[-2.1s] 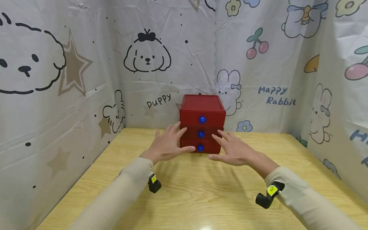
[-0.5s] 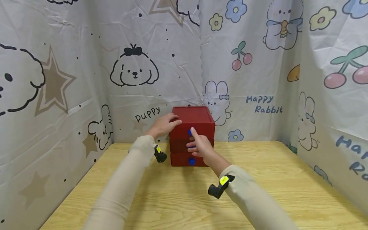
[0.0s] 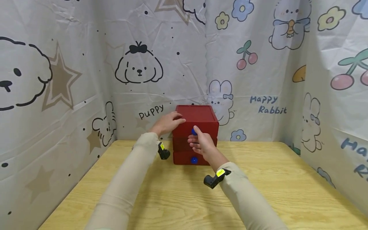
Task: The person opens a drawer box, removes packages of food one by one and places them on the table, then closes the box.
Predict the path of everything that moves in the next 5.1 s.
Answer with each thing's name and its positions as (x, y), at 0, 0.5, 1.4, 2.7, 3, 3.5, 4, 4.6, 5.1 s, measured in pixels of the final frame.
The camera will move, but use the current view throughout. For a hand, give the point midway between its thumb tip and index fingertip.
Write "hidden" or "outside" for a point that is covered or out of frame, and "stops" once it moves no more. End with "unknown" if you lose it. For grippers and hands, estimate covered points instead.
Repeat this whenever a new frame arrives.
red drawer with blue knob: (195, 130) (196, 131) (196, 134) (197, 137) (197, 137) (197, 138) (197, 140) stops
right hand: (191, 131) (191, 134) (192, 137) (193, 142) (193, 142) (193, 144) (193, 147) (193, 150) (194, 152)

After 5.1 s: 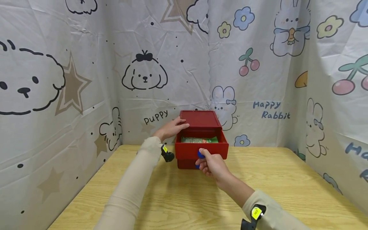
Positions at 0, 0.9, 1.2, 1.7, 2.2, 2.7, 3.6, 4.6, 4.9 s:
green food packet: (200, 140) (200, 140) (200, 140) (200, 140) (200, 140) (200, 140) (200, 140) (200, 140) (192, 141)
right hand: (197, 155) (198, 159) (198, 160) (199, 162) (200, 164) (205, 165) (191, 131) (190, 149) (191, 151)

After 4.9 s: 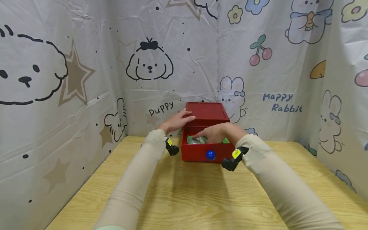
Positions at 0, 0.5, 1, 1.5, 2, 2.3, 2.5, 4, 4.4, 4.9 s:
green food packet: (204, 140) (204, 138) (204, 136) (206, 136) (210, 135) (211, 133) (213, 132) (242, 114) (257, 115) (263, 123)
right hand: (197, 145) (199, 141) (196, 138) (197, 136) (198, 133) (199, 132) (200, 130) (225, 111) (240, 109) (250, 117)

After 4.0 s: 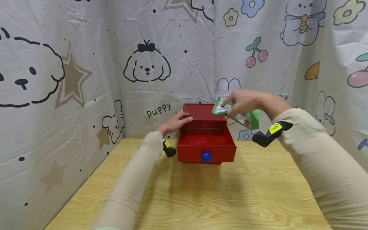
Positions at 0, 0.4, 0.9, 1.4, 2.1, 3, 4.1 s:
green food packet: (237, 115) (252, 115) (258, 123) (259, 132) (254, 154) (249, 157) (247, 157)
right hand: (222, 112) (236, 109) (246, 118) (254, 127) (254, 149) (246, 157) (248, 153)

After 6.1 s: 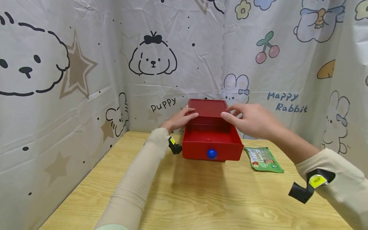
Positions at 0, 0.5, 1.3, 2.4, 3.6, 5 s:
red drawer with blue knob: (212, 144) (212, 144) (212, 144) (212, 143) (210, 139) (209, 134)
right hand: (222, 116) (211, 129) (205, 160) (205, 154) (204, 150) (203, 143)

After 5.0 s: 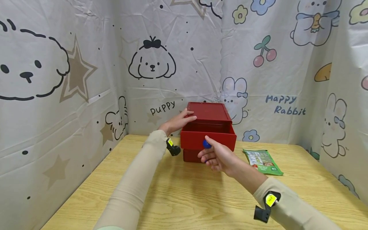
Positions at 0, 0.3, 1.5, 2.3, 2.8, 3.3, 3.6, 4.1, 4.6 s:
red drawer with blue knob: (208, 136) (208, 135) (208, 133) (208, 132) (208, 131) stops
right hand: (201, 146) (201, 145) (201, 142) (202, 139) (202, 136) (202, 134) stops

